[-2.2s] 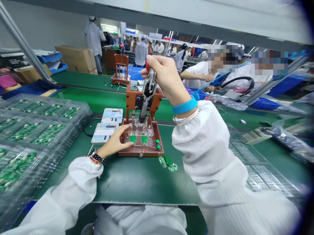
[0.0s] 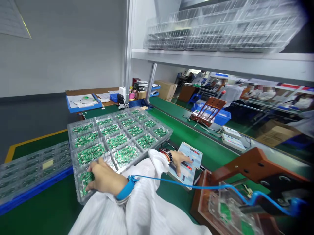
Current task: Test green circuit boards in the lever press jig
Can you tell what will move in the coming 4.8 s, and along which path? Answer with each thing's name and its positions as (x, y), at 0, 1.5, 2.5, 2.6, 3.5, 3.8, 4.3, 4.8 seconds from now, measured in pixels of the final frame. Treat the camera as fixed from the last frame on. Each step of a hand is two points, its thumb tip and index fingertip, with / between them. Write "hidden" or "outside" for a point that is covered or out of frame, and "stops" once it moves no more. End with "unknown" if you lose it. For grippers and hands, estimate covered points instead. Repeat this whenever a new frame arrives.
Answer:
bunch of green circuit boards: (88, 180) outside outside outside outside outside outside outside
left hand: (179, 179)/(194, 165) (175, 155)/(176, 153) (175, 155)/(176, 154) (175, 155)/(176, 155) (180, 160)/(181, 160) (179, 160)/(181, 160) (180, 159)/(181, 159) outside
right hand: (85, 193)/(87, 172) outside outside outside outside outside outside outside

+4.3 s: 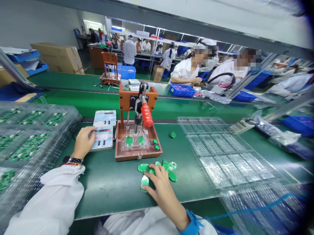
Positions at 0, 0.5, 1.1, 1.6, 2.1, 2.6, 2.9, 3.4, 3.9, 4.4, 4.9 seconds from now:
red-handled press lever: (147, 115) (146, 119) (142, 67) stops
green circuit board: (130, 141) (130, 141) (130, 141) (130, 141) (129, 142) (129, 143) (130, 139) (172, 134) (166, 133) stops
green circuit board: (141, 140) (141, 140) (141, 140) (142, 142) hidden hidden hidden hidden (171, 135) stops
green circuit board: (143, 168) (143, 168) (137, 173) (133, 182) (142, 193) (120, 162) (116, 142) (134, 141) (130, 142) stops
green circuit board: (145, 183) (145, 187) (145, 187) (145, 187) (147, 192) (123, 163) (118, 143) (139, 141) (140, 142) (148, 140) (147, 140)
left hand: (94, 132)/(97, 130) (128, 171)/(138, 168) (139, 180)/(142, 171) (139, 193)/(144, 174) (149, 204)/(153, 182) (127, 165)/(127, 155) (123, 147)/(121, 135) (141, 145)/(142, 134) (134, 146)/(134, 134) stops
right hand: (145, 182)/(144, 172) (145, 129)/(134, 109) (161, 97)/(160, 93) (140, 147)/(137, 139) (128, 146)/(125, 140) (128, 146)/(123, 141) (133, 144)/(128, 135) (172, 134)/(172, 130) (138, 146)/(136, 137) (148, 142)/(138, 135) (144, 140)/(137, 135)

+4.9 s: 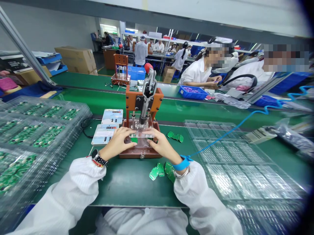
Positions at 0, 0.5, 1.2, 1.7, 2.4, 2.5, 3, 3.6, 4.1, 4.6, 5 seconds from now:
green circuit board: (151, 140) (146, 141) (145, 140) (145, 141) (145, 140) (145, 140) (145, 140) (145, 140) (145, 141) (145, 141) (143, 141)
left hand: (136, 143)/(137, 134) (135, 143)/(139, 134) (135, 143)/(135, 125) (135, 143)/(134, 126) (135, 143)/(136, 129) (135, 143)/(137, 129) (135, 142)/(137, 129) (135, 143)/(136, 131) (135, 142)/(136, 131) (135, 143)/(136, 130) (125, 136)/(128, 130)
right hand: (147, 140)/(141, 134) (152, 143)/(139, 137) (143, 145)/(140, 136) (143, 145)/(141, 138) (144, 144)/(141, 140) (144, 144)/(141, 140) (145, 145)/(142, 139) (145, 145)/(143, 139) (145, 144)/(143, 139) (146, 144)/(144, 139) (137, 144)/(134, 138)

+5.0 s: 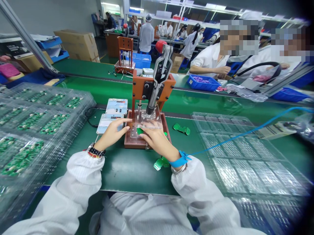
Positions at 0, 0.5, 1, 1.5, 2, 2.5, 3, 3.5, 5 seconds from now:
left hand: (130, 126)/(133, 121) (129, 132)/(134, 126) (133, 133)/(140, 132) (133, 133)/(139, 131) (133, 134)/(139, 131) (134, 134)/(140, 132) (136, 133)/(139, 131) (123, 139)/(127, 136) (134, 130)/(135, 119)
right hand: (142, 135)/(139, 129) (142, 133)/(140, 126) (146, 135)/(143, 128) (147, 135)/(145, 128) (148, 136)/(145, 130) (147, 137)/(145, 130) (147, 137)/(145, 130) (138, 135)/(136, 129) (157, 9)/(155, 37)

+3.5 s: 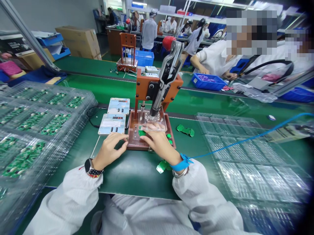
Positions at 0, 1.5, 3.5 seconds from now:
red-handled press lever: (169, 44) (169, 37) (168, 107)
left hand: (126, 141)/(130, 138) (138, 131)/(139, 120) unknown
right hand: (141, 137)/(139, 131) outside/(163, 31) (193, 110)/(186, 93)

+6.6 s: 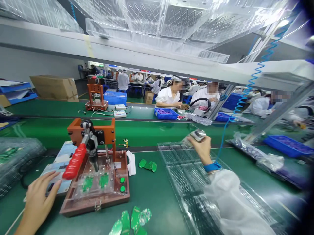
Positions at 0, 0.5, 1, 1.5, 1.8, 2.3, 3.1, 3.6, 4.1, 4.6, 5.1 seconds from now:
red-handled press lever: (75, 162) (75, 162) (75, 162) (75, 162) (75, 162) (91, 101) (96, 103) stops
green circuit board: (88, 183) (88, 183) (88, 183) (88, 183) (88, 183) (88, 183) (88, 183) (87, 182) (103, 176) (148, 172) (145, 177)
green circuit board: (104, 180) (104, 180) (104, 180) (104, 180) (104, 180) (104, 180) (101, 182) (122, 176) (139, 171) (152, 167) (149, 170)
green circuit board: (116, 228) (116, 228) (116, 228) (116, 228) (116, 228) (116, 228) outside outside outside (86, 194) (91, 181)
small bottle with metal cap: (195, 138) (144, 148) (134, 150) stops
left hand: (59, 182)/(61, 174) (59, 183)/(62, 177) (61, 183)/(65, 179) (60, 182)/(64, 175) (56, 181)/(61, 175) (48, 184)/(55, 178) outside/(120, 230) outside/(129, 223) outside/(121, 226) (83, 203)/(88, 183) (89, 184)/(94, 169)
right hand: (188, 138)/(200, 136) (139, 151)/(146, 143) (130, 156)/(137, 145) (136, 155)/(139, 139) (91, 161)/(86, 134) (72, 85)/(78, 79) (97, 187)/(95, 176) (82, 191)/(83, 182) (100, 190)/(94, 181) (147, 173)/(148, 166) (122, 227)/(116, 215)

